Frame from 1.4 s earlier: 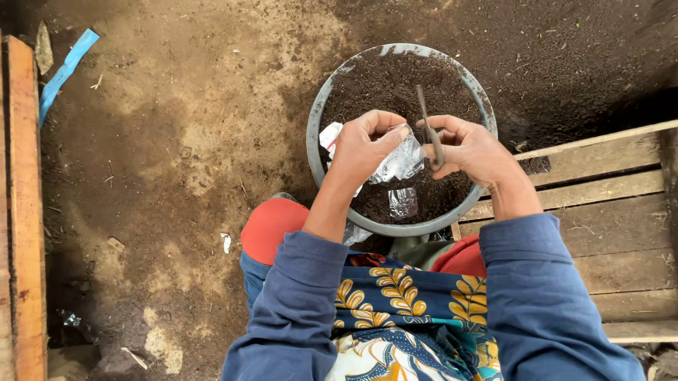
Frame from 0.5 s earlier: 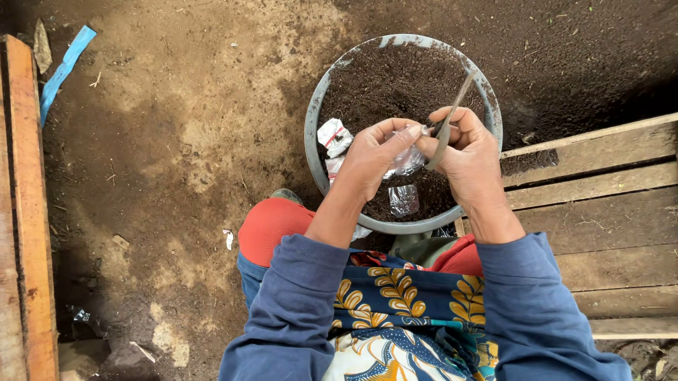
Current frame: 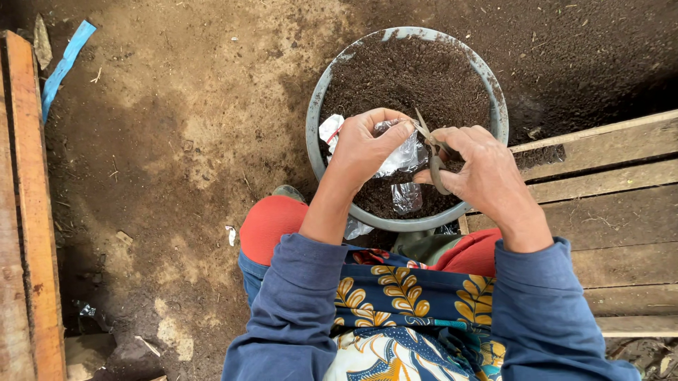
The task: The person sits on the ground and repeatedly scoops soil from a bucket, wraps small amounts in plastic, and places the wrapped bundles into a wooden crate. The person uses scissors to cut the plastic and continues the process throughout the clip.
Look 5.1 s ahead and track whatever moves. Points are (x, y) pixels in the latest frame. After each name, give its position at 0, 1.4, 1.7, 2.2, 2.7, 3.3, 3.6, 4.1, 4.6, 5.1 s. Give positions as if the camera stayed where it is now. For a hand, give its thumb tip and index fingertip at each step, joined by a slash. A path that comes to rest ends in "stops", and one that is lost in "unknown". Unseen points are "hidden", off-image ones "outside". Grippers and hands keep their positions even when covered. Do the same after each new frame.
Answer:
metal scissors: (433, 149) (453, 131) (472, 122) (435, 152) (434, 153) (427, 173) (431, 175) (378, 126) stops
small clear plastic bag: (406, 138) (410, 152) (419, 140) (405, 138) (405, 140) (421, 151) (418, 151) (384, 128) (428, 121) (426, 145)
left hand: (409, 127)/(411, 123) (423, 161)/(426, 130) (424, 127)/(425, 122) (414, 127)/(418, 121) (409, 130)/(413, 125) (420, 130)/(429, 134) (421, 129)/(429, 129) (386, 121)/(386, 118) (421, 124)/(415, 114) (417, 123)/(421, 108)
right hand: (415, 174)/(429, 140) (416, 148)/(436, 131) (435, 133)/(455, 123) (410, 178)/(430, 142) (415, 171)/(429, 150) (393, 176)/(405, 150) (409, 193)/(395, 150) (443, 121)/(440, 112) (439, 116)/(439, 119) (427, 130)/(430, 127)

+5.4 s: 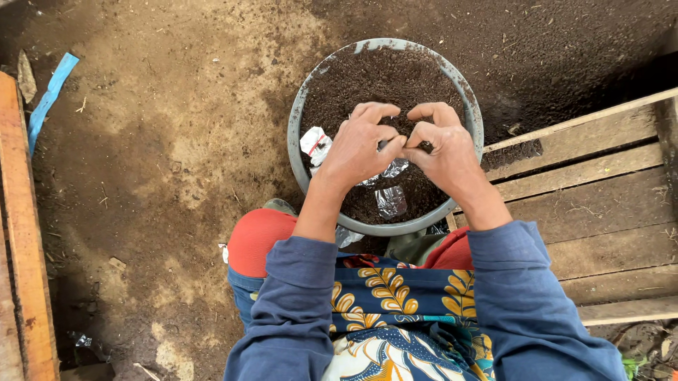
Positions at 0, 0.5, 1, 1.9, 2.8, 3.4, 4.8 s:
small clear plastic bag: (400, 151) (407, 133) (411, 130) (412, 140) (413, 130) (443, 131) (547, 153)
left hand: (401, 140)/(395, 151) (402, 126)/(402, 128) (409, 118)/(417, 111) (406, 134)/(415, 127) (412, 145)/(415, 151) (419, 144)/(421, 139) (526, 174)/(524, 179)
right hand: (399, 150)/(408, 149) (408, 131)/(414, 115) (407, 138)/(416, 137) (449, 73)/(440, 82) (425, 137)/(407, 100) (436, 143)/(436, 121) (558, 139)/(558, 145)

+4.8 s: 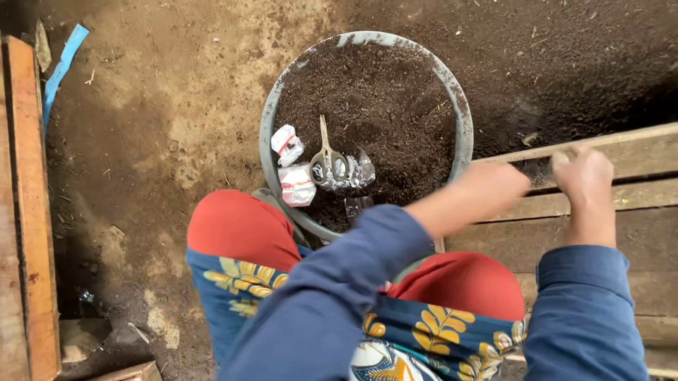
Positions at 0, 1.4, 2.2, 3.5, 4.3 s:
small clear plastic bag: (549, 169) (506, 175) stops
small clear plastic bag: (360, 169) (375, 154) (363, 155) (378, 137) (375, 137)
left hand: (510, 192)/(509, 197) (352, 125)/(358, 136) (354, 137)/(352, 145) (372, 154)/(371, 164) (367, 155)/(374, 133)
right hand: (562, 154)/(564, 161) (361, 134)/(368, 127) (343, 165)/(343, 159) (366, 106)/(360, 114) (375, 138)/(377, 138)

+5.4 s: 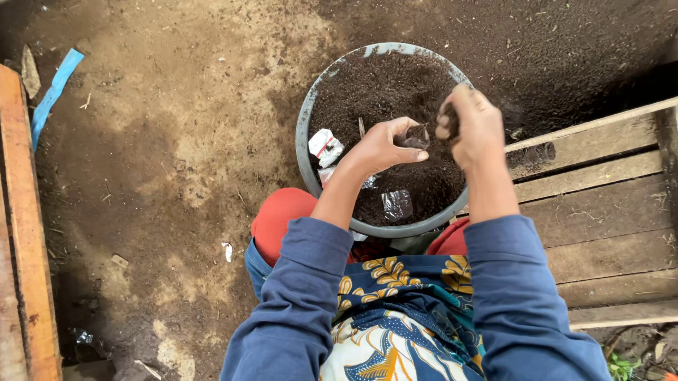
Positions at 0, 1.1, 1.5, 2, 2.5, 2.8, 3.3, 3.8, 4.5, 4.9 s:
small clear plastic bag: (414, 138) (412, 136) (414, 134) (408, 139) (418, 138) (421, 138) (491, 140) (555, 157) stops
small clear plastic bag: (397, 204) (397, 204) (397, 204) (397, 204) (397, 204) (397, 204) (397, 204) (397, 204) (397, 204) (408, 192)
left hand: (428, 154)/(426, 132) (412, 151)/(414, 130) (424, 148)/(423, 123) (413, 150)/(412, 134) (429, 151)/(426, 125) (436, 149)/(430, 118) (436, 150)/(445, 117) (527, 191)/(540, 166) (407, 190)/(405, 175) (399, 195)/(393, 186)
right hand: (456, 90)/(453, 105) (428, 123)/(426, 119) (432, 102)/(434, 119) (430, 149)/(424, 145) (451, 94)/(452, 102) (441, 95)/(432, 115) (482, 153)/(487, 137) (556, 156)/(558, 154) (469, 154)/(471, 117) (417, 140)/(418, 137)

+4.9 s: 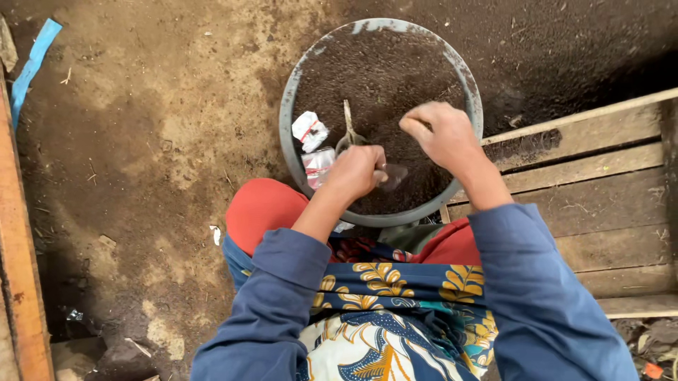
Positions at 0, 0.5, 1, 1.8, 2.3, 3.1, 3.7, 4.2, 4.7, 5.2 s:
small clear plastic bag: (392, 176) (390, 144) (391, 153) (390, 156) (399, 150) (392, 147) (598, 127) (566, 140) (552, 140) (552, 140)
left hand: (383, 178)/(377, 169) (381, 138)/(380, 132) (386, 130)/(394, 110) (385, 149)/(394, 145) (397, 155)/(392, 135) (377, 150)/(388, 123) (519, 156)/(515, 150) (524, 177)/(537, 160) (433, 143)/(451, 143) (339, 140)/(327, 129)
right hand: (402, 122)/(403, 118) (390, 137)/(396, 122) (392, 144)/(403, 138) (419, 101)/(420, 100) (412, 104)/(402, 111) (397, 158)/(394, 128) (564, 142)/(583, 126) (562, 139)/(564, 142) (542, 111)/(552, 96) (375, 136)/(367, 122)

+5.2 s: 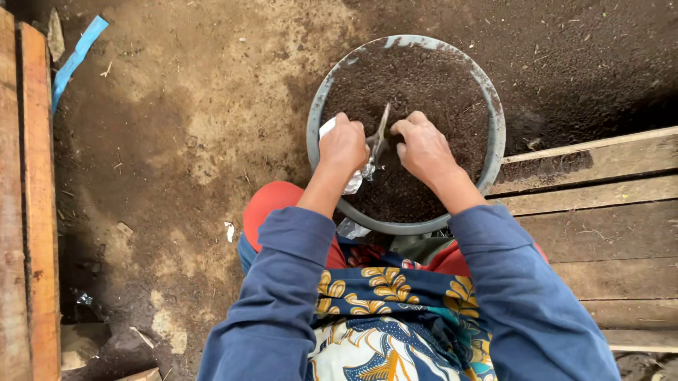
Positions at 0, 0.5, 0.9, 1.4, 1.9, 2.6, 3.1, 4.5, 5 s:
metal scissors: (377, 139) (354, 114) stops
small clear plastic bag: hidden (375, 166) (376, 165) (402, 143) (411, 142) (397, 141) (426, 142) (432, 140) (615, 151)
left hand: (365, 148)/(353, 136) (386, 146)/(383, 134) (385, 150)/(380, 148) (401, 138)/(397, 127) (408, 120)/(409, 128) (389, 123)/(397, 132) (420, 150)/(425, 145) (415, 151)/(419, 135) (539, 184)/(541, 177)
right hand: (401, 146)/(394, 132) (390, 151)/(393, 146) (414, 146)/(411, 136) (407, 127)/(406, 128) (415, 123)/(418, 125) (393, 148)/(413, 103) (459, 86)/(448, 92) (428, 154)/(431, 128) (600, 156)/(617, 142)

